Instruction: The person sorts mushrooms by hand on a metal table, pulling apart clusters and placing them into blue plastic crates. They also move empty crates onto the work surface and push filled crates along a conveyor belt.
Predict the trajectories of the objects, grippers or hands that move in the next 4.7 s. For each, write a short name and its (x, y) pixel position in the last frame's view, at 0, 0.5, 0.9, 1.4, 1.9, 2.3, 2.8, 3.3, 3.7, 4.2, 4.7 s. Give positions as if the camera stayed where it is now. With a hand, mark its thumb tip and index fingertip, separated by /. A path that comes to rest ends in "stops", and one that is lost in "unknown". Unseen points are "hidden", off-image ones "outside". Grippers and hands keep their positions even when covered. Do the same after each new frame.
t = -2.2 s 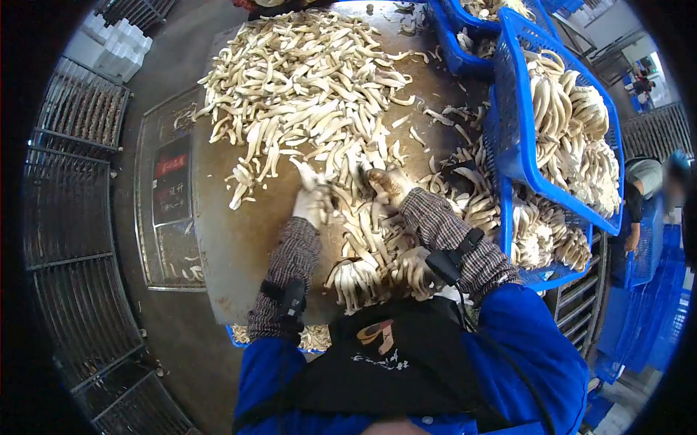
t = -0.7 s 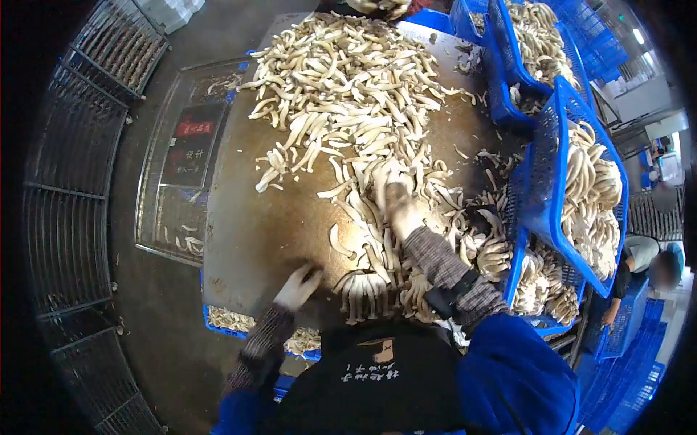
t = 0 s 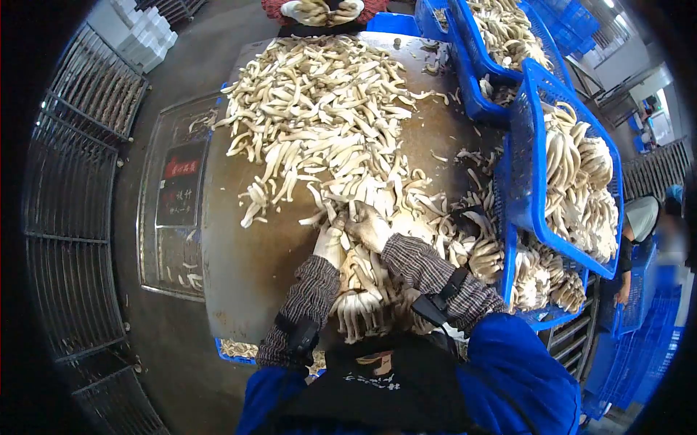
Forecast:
pale mushroom cluster: (357, 311) (357, 311) (357, 311) (357, 311) (357, 311) (366, 318) (361, 281) (373, 264) (325, 255) hidden hidden
left hand: (345, 217)/(346, 207) (321, 206)/(309, 190) (351, 151)/(353, 145) (321, 303)/(322, 302) (295, 359)/(285, 352) (361, 315)/(348, 284) (363, 279)/(356, 252) (368, 253)/(366, 238) (333, 258)/(330, 243) (359, 262)/(348, 239) (346, 227)/(345, 218)
right hand: (347, 218)/(349, 206) (406, 99)/(414, 92) (378, 129)/(380, 126) (384, 138)/(394, 129) (406, 190)/(414, 187) (352, 311)/(361, 282) (367, 262)/(365, 241) (374, 246)/(373, 232) (404, 286)/(414, 273) (435, 274)/(440, 257) (487, 344)/(481, 341)

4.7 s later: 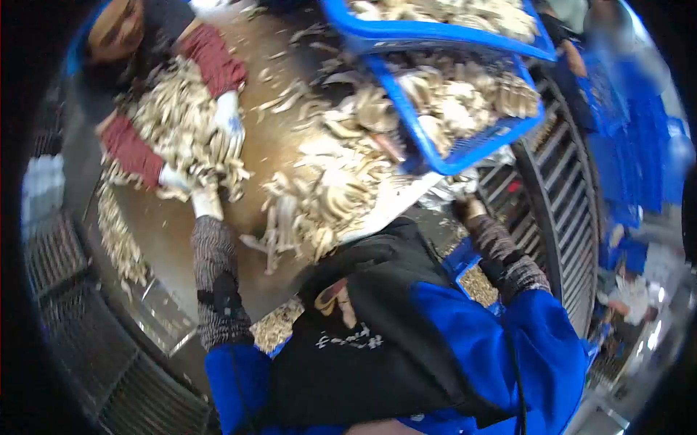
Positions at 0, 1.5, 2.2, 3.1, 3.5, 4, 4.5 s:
pale mushroom cluster: (343, 196) (343, 196) (330, 205) (300, 208) stops
left hand: (217, 177)/(214, 171) (236, 174)/(239, 173) (291, 220)/(286, 200) (252, 183)/(246, 174) (237, 194)/(233, 186) (214, 193)/(216, 192) (193, 174)/(177, 175)
right hand: (460, 194)/(452, 194) (250, 162)/(253, 155) (354, 211)/(311, 196) (264, 164)/(268, 158) (250, 171)/(249, 166) (246, 146)/(252, 136) (277, 156)/(283, 144)

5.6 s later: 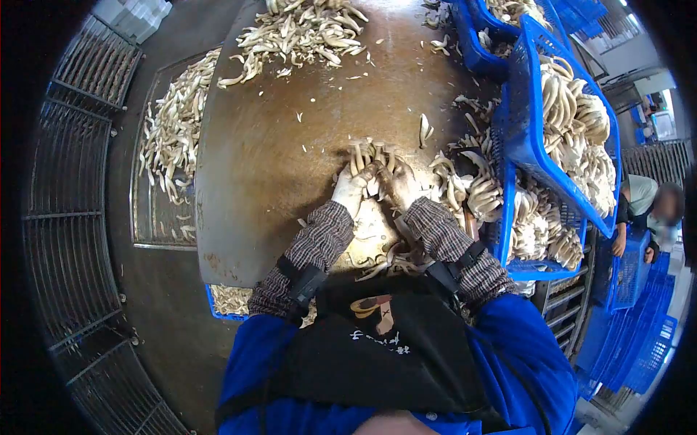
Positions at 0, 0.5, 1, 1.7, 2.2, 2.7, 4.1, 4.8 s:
pale mushroom cluster: (370, 165) (346, 171) (319, 156) (286, 141) (314, 149) hidden hidden hidden
handful of loose mushrooms: hidden hidden hidden (355, 182) (355, 182) (346, 164) (341, 170) (316, 159)
left hand: (373, 168)/(375, 165) (352, 172)/(351, 165) (329, 163)/(330, 157) (296, 154)/(294, 149) (331, 164)/(307, 139) (356, 187)/(351, 164) (351, 185)/(349, 169) (329, 169)/(330, 163)
right hand: (381, 166)/(380, 160) (377, 161)/(376, 163) (377, 139)/(379, 132) (372, 235)/(374, 209) (401, 198)/(401, 185) (359, 173)/(360, 163) (358, 171)/(357, 168) (361, 157)/(359, 158)

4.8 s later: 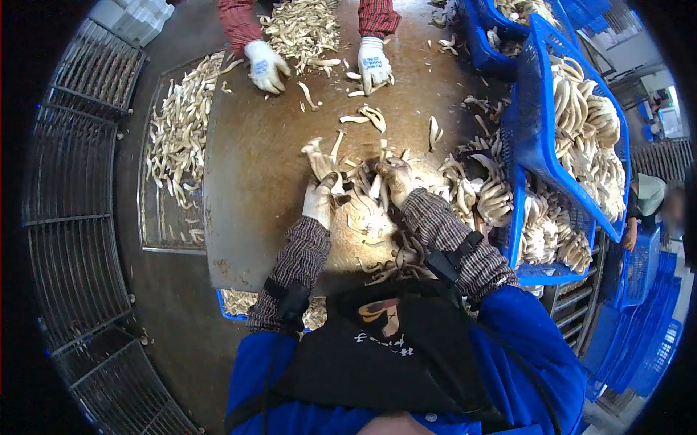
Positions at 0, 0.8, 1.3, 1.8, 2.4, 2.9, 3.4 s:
handful of loose mushrooms: (325, 165) (345, 156) (320, 142) (330, 140) stops
handful of mushroom scraps: hidden hidden (367, 198) (367, 198) (416, 206) (438, 168) (407, 161)
left hand: (338, 177)/(339, 170) (346, 160)/(346, 153) (323, 150)/(322, 143) (335, 156)/(335, 149) (416, 147)/(414, 135) (480, 177)/(481, 177) (451, 177)/(445, 174)
right hand: (370, 164)/(368, 165) (349, 144)/(350, 141) (355, 121)/(369, 108) (385, 135)/(390, 138) (449, 211)/(468, 197) (500, 188)/(493, 181) (465, 174)/(461, 168)

